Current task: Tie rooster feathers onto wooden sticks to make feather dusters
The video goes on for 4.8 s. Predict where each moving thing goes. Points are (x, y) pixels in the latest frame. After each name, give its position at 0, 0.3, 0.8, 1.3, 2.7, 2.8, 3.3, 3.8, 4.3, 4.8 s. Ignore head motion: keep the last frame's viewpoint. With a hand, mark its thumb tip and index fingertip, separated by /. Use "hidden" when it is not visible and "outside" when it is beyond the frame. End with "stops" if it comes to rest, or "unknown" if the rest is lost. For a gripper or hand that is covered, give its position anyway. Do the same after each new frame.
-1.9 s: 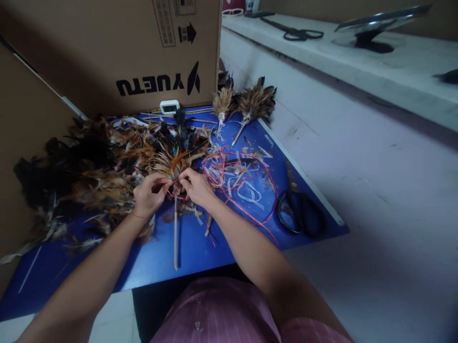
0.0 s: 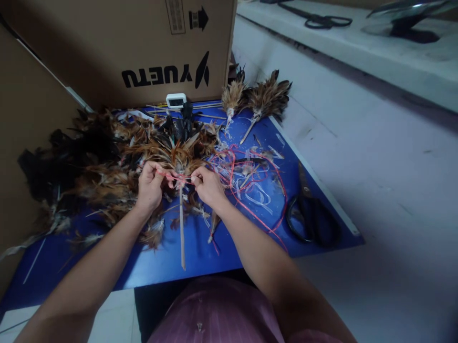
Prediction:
left hand: (166, 169)/(160, 171) (166, 169)/(161, 172) (168, 172)/(166, 175) (178, 187)/(179, 190) (184, 189)/(180, 189) (185, 191)/(181, 189) (183, 188)/(184, 186) (184, 189)/(186, 189) (181, 187)/(182, 189) (181, 188)/(182, 189)
right hand: (195, 179)/(191, 180) (195, 181)/(191, 182) (198, 180)/(195, 182) (196, 180)/(193, 180) (188, 185)/(187, 185) (188, 185)/(187, 186) (188, 188)/(186, 189) (195, 179)/(193, 180) (186, 189)/(182, 184) (184, 192)/(180, 190)

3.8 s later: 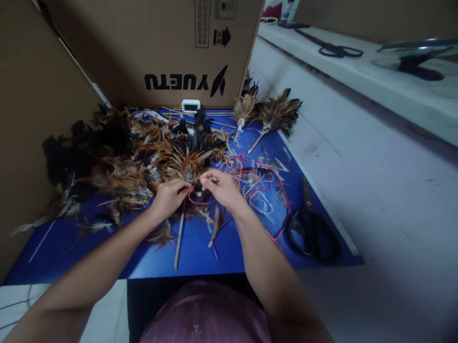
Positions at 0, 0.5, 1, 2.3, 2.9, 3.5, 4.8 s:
red string: (243, 181) (251, 186) stops
left hand: (191, 189)/(193, 190) (189, 187)/(190, 189) (189, 188)/(189, 189) (188, 191)/(181, 182) (186, 189)/(191, 187) (186, 187)/(187, 188) (186, 188)/(185, 189)
right hand: (203, 181)/(201, 182) (194, 189)/(191, 184) (191, 192)/(187, 189) (191, 188)/(187, 191) stops

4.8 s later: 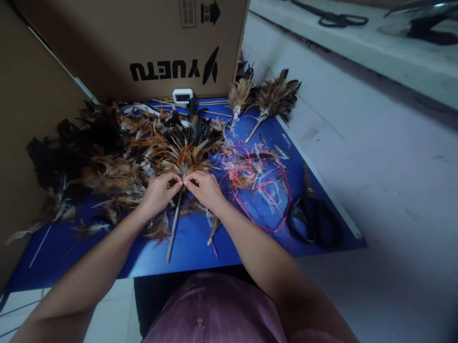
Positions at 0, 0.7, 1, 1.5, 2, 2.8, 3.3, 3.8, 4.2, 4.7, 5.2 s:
feather duster with wooden stick: (185, 165) (186, 164) (187, 165) (187, 164) (189, 159) (182, 157) (187, 156) (189, 155) (192, 156) (199, 151) (205, 148)
red string: (250, 175) (250, 176) (251, 172) (252, 173) (255, 176) (263, 177) stops
left hand: (182, 183)/(182, 184) (178, 184)/(179, 184) (177, 182)/(178, 183) (177, 182)/(176, 181) (191, 176)/(181, 185) (181, 183)/(177, 186) (179, 177)/(176, 187) (185, 175)/(188, 181) (189, 174)/(194, 185) (187, 174)/(188, 187) (194, 184)/(200, 170)
right hand: (185, 182)/(184, 184) (188, 181)/(185, 183) (191, 180)/(188, 182) (194, 181)/(190, 184) (192, 181)/(187, 182) (185, 175)/(182, 175) (190, 172)/(187, 171) (192, 173)/(188, 169) (193, 173)/(191, 175) (193, 176)/(189, 167) (199, 164)/(196, 161)

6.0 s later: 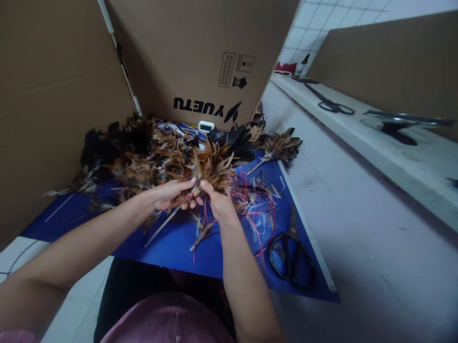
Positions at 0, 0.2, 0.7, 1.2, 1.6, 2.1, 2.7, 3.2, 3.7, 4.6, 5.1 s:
feather duster with wooden stick: (208, 171) (207, 171) (205, 170) (194, 165) (182, 163) (187, 165) (203, 204) (195, 215) (179, 159) (164, 155) (178, 161)
red string: (250, 202) (250, 202) (250, 202) (248, 199) (243, 197) (223, 210) (213, 174) (186, 178) (206, 187) (232, 200) (248, 200)
left hand: (200, 179)/(201, 196) (200, 180)/(200, 197) (201, 181)/(195, 196) (194, 179)/(180, 189) (180, 179)/(169, 186) (166, 183)/(166, 180) (170, 200)/(169, 202) (161, 203)/(173, 195) (156, 188)/(146, 192) (166, 171)/(155, 177) (179, 173)/(169, 180)
right hand: (201, 180)/(199, 183) (200, 180)/(198, 187) (199, 182)/(196, 180) (190, 191)/(188, 185) (195, 188)/(193, 192) (211, 194)/(211, 198) (212, 159)/(215, 162) (189, 168)/(194, 170) unknown

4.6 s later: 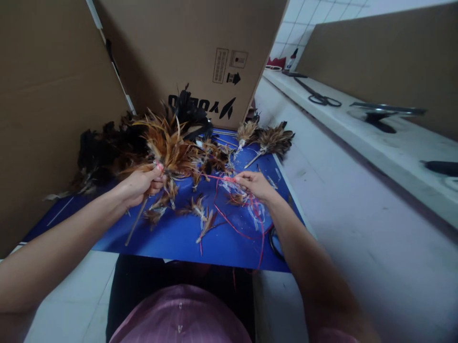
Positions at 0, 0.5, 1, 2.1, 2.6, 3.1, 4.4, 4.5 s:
feather duster with wooden stick: (166, 152) (179, 158) hidden (191, 169) (194, 167) (194, 170) (181, 159) (178, 157)
red string: (233, 193) (250, 196) stops
small brown feather tuft: (195, 207) (196, 205) (222, 163) (184, 166) (188, 165) (186, 163) hidden hidden
left hand: (169, 168)/(158, 174) (180, 169)/(171, 177) unknown
right hand: (234, 178)/(235, 181) (198, 214)/(203, 214) (227, 177)/(231, 178) (190, 179)/(195, 179) (196, 178)/(199, 177) (193, 181)/(194, 179) (199, 183)/(201, 168) (193, 185)/(192, 175)

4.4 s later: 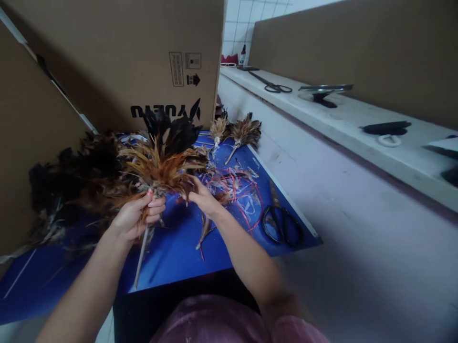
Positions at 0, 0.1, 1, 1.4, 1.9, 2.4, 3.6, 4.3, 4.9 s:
feather duster with wooden stick: (159, 174) (155, 173) (161, 177) (166, 178) (178, 170) (194, 167) (203, 158) (202, 160) (199, 159)
left hand: (159, 192)/(150, 201) (154, 191)/(145, 200) (159, 192)/(154, 201) (166, 191)/(159, 200) (172, 192)/(172, 188) (183, 192)/(176, 172) (191, 182)/(188, 177) (190, 186)/(187, 176) (195, 181)/(182, 175)
right hand: (183, 194)/(182, 178) (178, 198)/(175, 187) (169, 196)/(178, 201) (173, 195)/(171, 201) (181, 190)/(175, 195) (187, 184)/(182, 189) (199, 175)/(194, 180) (199, 177)/(193, 185) (198, 178)/(192, 183)

